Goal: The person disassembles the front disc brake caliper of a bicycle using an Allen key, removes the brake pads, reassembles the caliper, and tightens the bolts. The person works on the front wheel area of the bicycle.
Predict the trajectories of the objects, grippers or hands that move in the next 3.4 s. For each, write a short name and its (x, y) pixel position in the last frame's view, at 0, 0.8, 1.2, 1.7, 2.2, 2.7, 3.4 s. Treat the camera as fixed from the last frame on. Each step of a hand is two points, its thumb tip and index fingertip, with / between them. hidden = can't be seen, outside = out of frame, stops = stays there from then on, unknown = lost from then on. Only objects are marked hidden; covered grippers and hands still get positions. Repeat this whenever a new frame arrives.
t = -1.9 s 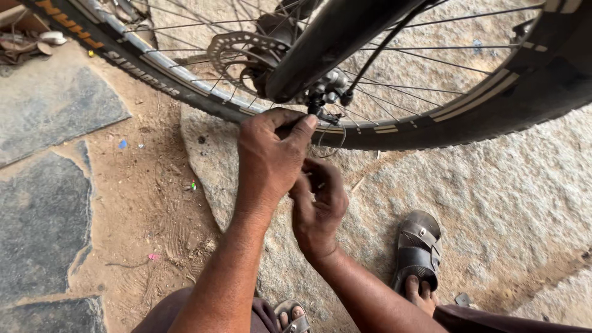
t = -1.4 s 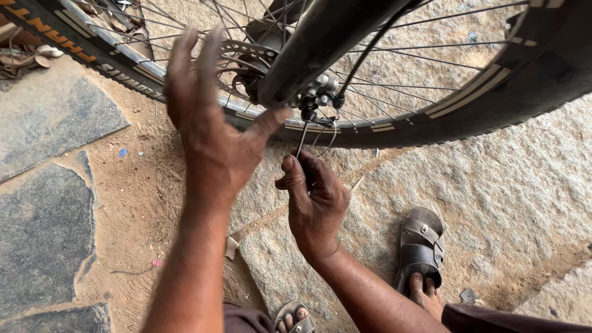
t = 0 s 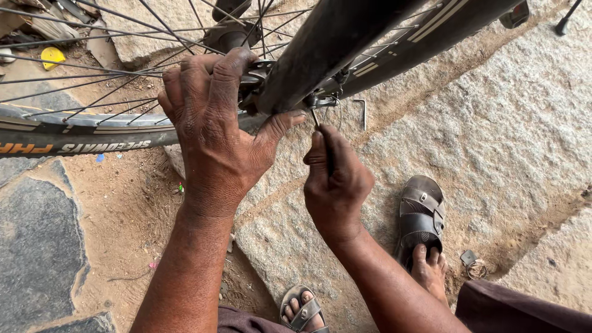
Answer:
small dark Allen key: (316, 120) (319, 115) (326, 117) (337, 151) (348, 184) (359, 218) (359, 218)
black brake caliper lever arm: (314, 100) (314, 100) hidden hidden hidden (320, 84) (324, 79)
left hand: (303, 119)/(244, 60) (301, 120)/(284, 115) (307, 104)/(326, 111) (315, 91)/(324, 93) (312, 84)/(321, 97) (316, 100)/(319, 110) (274, 115)/(219, 52)
right hand: (317, 137)/(315, 129) (324, 127)/(312, 127) (323, 125)/(314, 118) (332, 122)/(319, 118) (339, 127)/(340, 121) (331, 90)/(337, 71) (342, 84)/(336, 84)

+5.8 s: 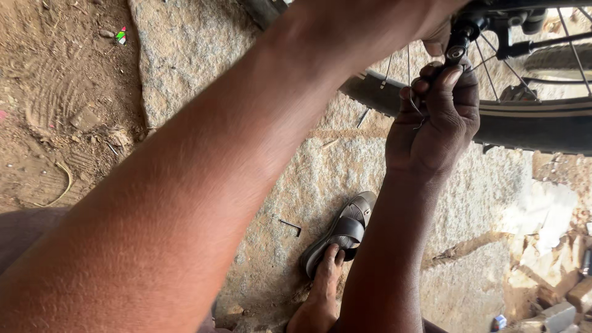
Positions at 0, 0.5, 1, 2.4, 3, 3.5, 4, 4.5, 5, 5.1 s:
black brake caliper lever arm: (456, 51) (457, 61) (443, 90) (432, 123) (408, 115) (405, 112) (397, 98) (389, 116) (385, 119) (383, 118)
small metal coil spring: hidden hidden hidden (448, 118) (429, 108) (414, 99) (401, 93) (399, 103) (403, 110) (398, 111)
right hand: (457, 73)/(453, 63) (460, 80)/(451, 72) (452, 107)/(451, 84) (419, 114)/(409, 97) (427, 118)/(418, 85) (423, 107)/(415, 83) (415, 92)/(403, 85) (408, 113)/(397, 94) (402, 115)/(385, 95) (399, 113)/(384, 90)

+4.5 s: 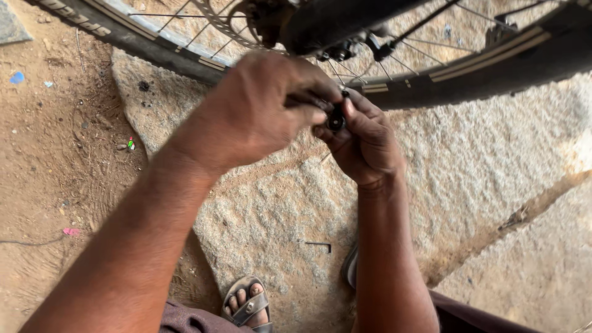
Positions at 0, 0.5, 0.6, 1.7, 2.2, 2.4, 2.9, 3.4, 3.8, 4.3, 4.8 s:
black brake caliper lever arm: (338, 117) (334, 121) (332, 121) (318, 105) (320, 105) (320, 105) (325, 111) (328, 110) (325, 106) (319, 112) (317, 114)
small metal coil spring: (326, 107) (327, 114) (324, 116) (314, 107) (317, 105) (318, 106) (322, 105) (325, 107) (323, 102) (301, 90) (309, 102)
left hand: (326, 116)/(331, 104) (332, 129)/(340, 111) (329, 131)/(337, 114) (315, 119)/(314, 100) (319, 118)/(317, 99) (320, 119)/(318, 99) (322, 113)/(317, 96) (325, 119)/(324, 98) (320, 111)/(321, 97) (301, 101)/(306, 90) (311, 116)/(314, 103)
right hand: (353, 107)/(337, 94) (345, 112)/(325, 101) (343, 111)/(323, 96) (333, 96)/(318, 78) (335, 95)/(320, 77) (333, 97)/(320, 78) (338, 102)/(321, 89) (339, 106)/(325, 95) (335, 100)/(321, 93) (331, 105)/(313, 87) (330, 106)/(312, 83)

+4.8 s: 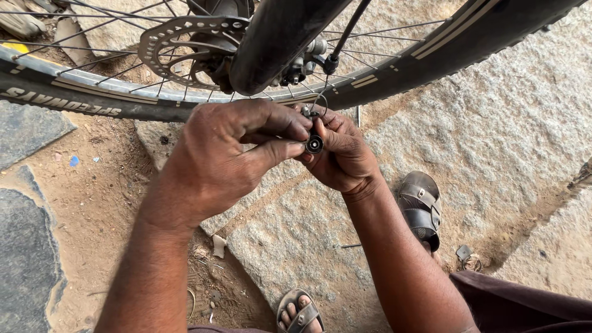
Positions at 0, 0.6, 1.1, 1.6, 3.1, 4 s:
black brake caliper lever arm: (314, 137) (310, 138) (308, 137) (310, 136) (318, 120) (329, 113)
small metal coil spring: (296, 136) (309, 143) (311, 146) (310, 144) (320, 128) hidden
left hand: (300, 149)/(300, 137) (302, 152)/(298, 142) (306, 158)/(299, 147) (305, 151)/(294, 140) (315, 130)/(311, 121) (310, 114)/(316, 80)
right hand: (324, 126)/(303, 109) (321, 127)/(298, 110) (320, 127)/(297, 112) (322, 129)/(300, 112) (331, 116)/(328, 107) (337, 125)/(339, 109)

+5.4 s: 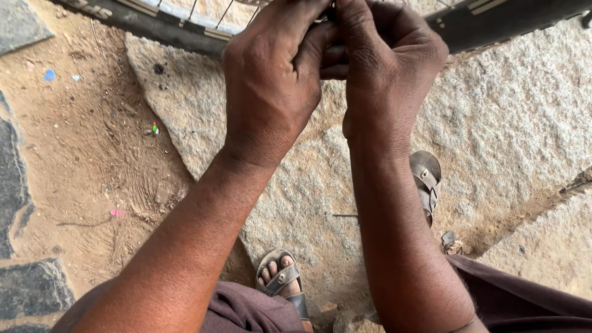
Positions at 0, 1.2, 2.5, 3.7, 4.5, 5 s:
black brake caliper lever arm: (329, 11) outside (335, 23) hidden outside outside
left hand: (328, 24)/(327, 0) (332, 15)/outside (327, 23)/(338, 3) (352, 8)/outside (343, 16)/outside (344, 25)/outside
right hand: outside/(346, 7) (355, 12)/(353, 1) (355, 12)/(347, 12) (386, 11)/outside outside outside

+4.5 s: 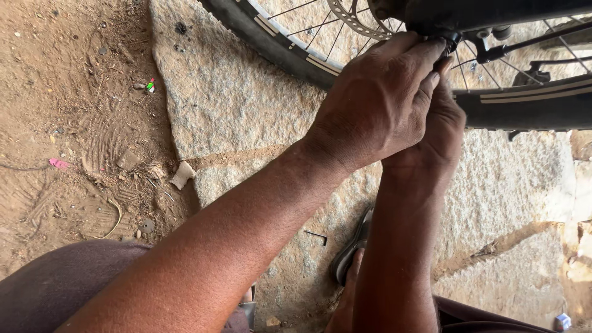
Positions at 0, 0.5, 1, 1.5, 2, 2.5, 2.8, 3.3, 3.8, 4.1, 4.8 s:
black brake caliper lever arm: (448, 43) (436, 56) (450, 59) (460, 55) (464, 50) (456, 54) (441, 60) stops
left hand: (431, 75)/(438, 45) (409, 79)/outside (444, 71)/outside (457, 70)/outside (461, 60)/outside (444, 71)/outside (436, 75)/outside (439, 79)/outside (438, 79)/outside (442, 77)/outside (430, 83)/outside
right hand: (446, 70)/(428, 49) (450, 71)/(440, 70) (455, 73)/(463, 77) (464, 65)/(470, 83) (474, 57)/(476, 76) (478, 75)/(475, 81) (450, 79)/(436, 63) (452, 73)/(425, 78) (446, 73)/(424, 78) (440, 74)/(420, 79) (443, 77)/(421, 83)

